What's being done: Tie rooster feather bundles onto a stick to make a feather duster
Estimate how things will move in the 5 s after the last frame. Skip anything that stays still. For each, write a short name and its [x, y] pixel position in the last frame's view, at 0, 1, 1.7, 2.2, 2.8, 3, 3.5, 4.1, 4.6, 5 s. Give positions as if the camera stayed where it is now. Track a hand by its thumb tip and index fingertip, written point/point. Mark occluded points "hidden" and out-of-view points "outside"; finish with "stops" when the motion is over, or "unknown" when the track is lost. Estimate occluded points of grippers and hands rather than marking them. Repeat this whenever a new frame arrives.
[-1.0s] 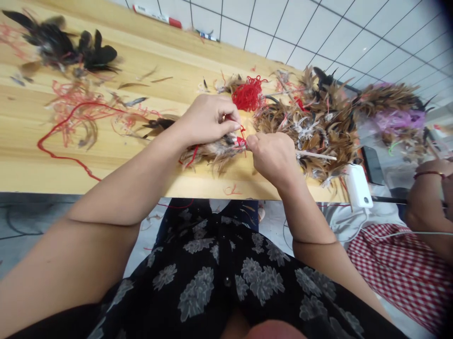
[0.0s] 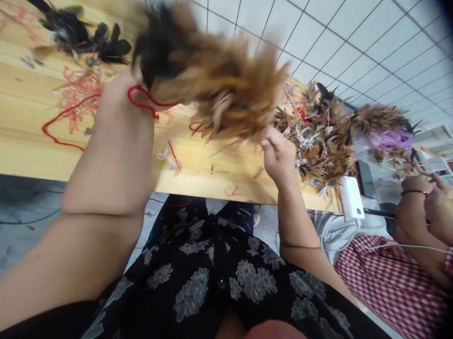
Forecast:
feather duster on a stick: [223, 85] [269, 10] [272, 46] [289, 35] [276, 41] [249, 54] [236, 76] [247, 55] [234, 53] [223, 59]
long red yarn: [180, 143] [181, 119] [213, 118] [207, 118] [210, 119] [210, 119] [214, 126] [206, 126] [216, 126] [210, 129]
right hand: [260, 135]/[252, 133] [252, 83]/[255, 107] [253, 99]/[253, 111] [269, 88]/[258, 103] [265, 93]/[254, 101] [263, 111]/[257, 105] [263, 115]/[259, 115] [267, 115]/[262, 105] [265, 116]/[259, 108] [261, 115]/[257, 107]

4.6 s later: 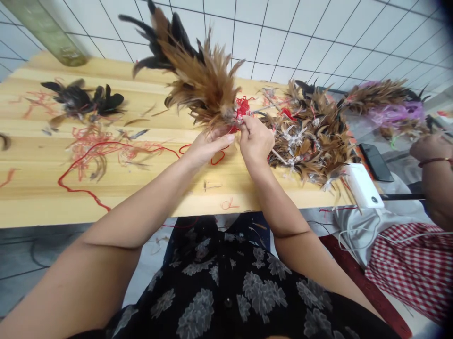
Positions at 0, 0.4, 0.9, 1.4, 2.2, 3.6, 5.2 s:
feather duster on a stick: [202, 80] [190, 89] [184, 88] [208, 85] [228, 78] [340, 108] [277, 90]
long red yarn: [181, 151] [178, 154] [178, 154] [209, 153] [214, 151] [221, 149] [221, 149]
small brown feather bundle: hidden hidden hidden hidden hidden [264, 142] [251, 105]
left hand: [240, 141]/[239, 128] [244, 131]/[237, 124] [228, 119]/[222, 121] [225, 135]/[220, 137] [231, 127]/[226, 129] [255, 147]/[249, 152] [260, 124]/[242, 123]
right hand: [244, 125]/[239, 119] [239, 125]/[236, 119] [227, 128]/[225, 115] [218, 131]/[222, 146] [226, 123]/[237, 135] [310, 151]/[294, 157] [267, 127]/[259, 136]

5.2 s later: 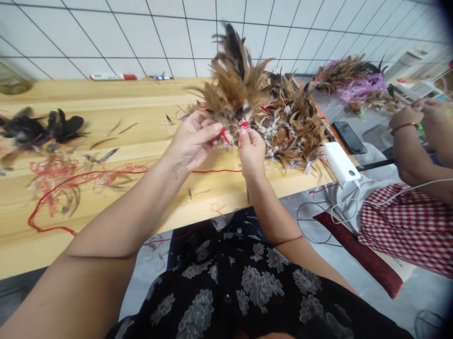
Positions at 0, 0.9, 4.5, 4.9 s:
feather duster on a stick: [239, 85] [210, 76] [239, 66] [233, 53]
long red yarn: [202, 171] [202, 171] [172, 160] [195, 167]
small brown feather bundle: [214, 105] [209, 113] hidden hidden
left hand: [227, 123]/[211, 125] [229, 120]/[214, 113] [180, 136]/[179, 137] [225, 148]/[221, 111]
right hand: [239, 123]/[235, 134] [219, 140]/[221, 127] [254, 124]/[247, 132] [243, 117]/[237, 129]

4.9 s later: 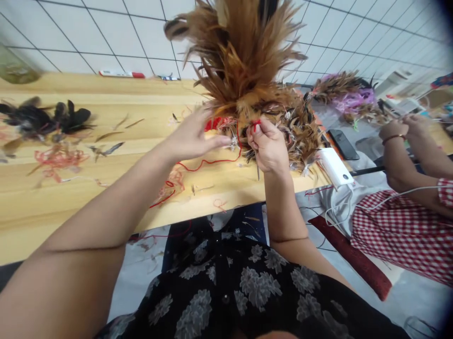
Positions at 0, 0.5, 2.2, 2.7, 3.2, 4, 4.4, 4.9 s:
feather duster on a stick: [244, 61] [265, 68] [203, 178] [255, 85] [316, 94] [251, 53] [213, 70] [206, 65]
long red yarn: [202, 163] [219, 153] [220, 140] [169, 146] [133, 150] [172, 151] [175, 155] [170, 156]
left hand: [231, 145]/[229, 112] [216, 108]/[216, 133] [216, 121]/[208, 130] unknown
right hand: [249, 118]/[242, 129] [253, 117]/[262, 136] [249, 158]/[238, 166] [269, 128]/[268, 136] [312, 138]/[318, 146] [243, 123]/[254, 127] [239, 117]/[235, 111] [224, 132]/[227, 117]

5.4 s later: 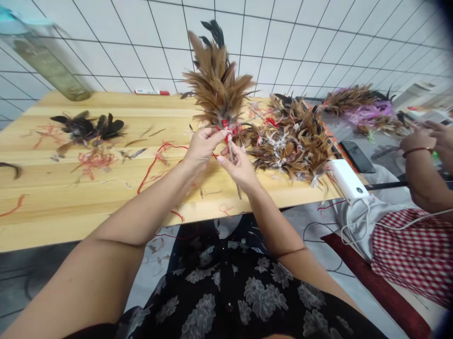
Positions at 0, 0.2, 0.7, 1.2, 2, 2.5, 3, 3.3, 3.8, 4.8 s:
feather duster on a stick: [219, 89] [214, 88] [229, 95] [246, 99] [377, 140] [337, 129] [273, 99] [246, 88] [233, 93] [236, 88]
long red yarn: [177, 148] [180, 147] [187, 154] [197, 157] [218, 161] stops
small brown feather bundle: hidden hidden hidden hidden [253, 139] [251, 138] [219, 101] [232, 108] [230, 115] [234, 111]
left hand: [232, 132]/[225, 139] [232, 138]/[224, 143] [237, 141]/[232, 142] [241, 143]/[232, 144] [275, 161]/[273, 163] [271, 161]/[270, 158] [238, 119]/[227, 123] [251, 133]/[241, 134] [238, 139]/[235, 138] [245, 143]/[240, 139]
right hand: [216, 154]/[218, 145] [227, 139]/[227, 149] [229, 136]/[234, 148] [237, 134]/[244, 148] [340, 179]/[329, 188] [307, 168]/[307, 184] [264, 140]/[269, 153] [244, 136]/[245, 142] [240, 141]/[236, 140] unknown

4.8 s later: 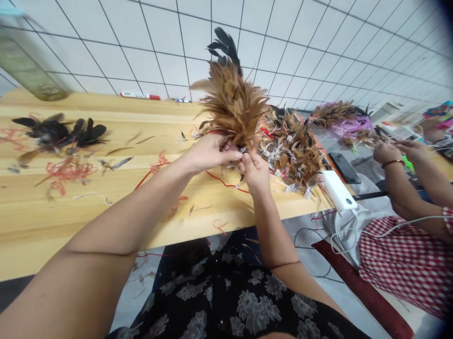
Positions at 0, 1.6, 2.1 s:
long red yarn: [216, 177] [182, 173] [180, 173]
left hand: [242, 156]/[236, 152] [251, 150]/[239, 148] [238, 143]/[233, 147]

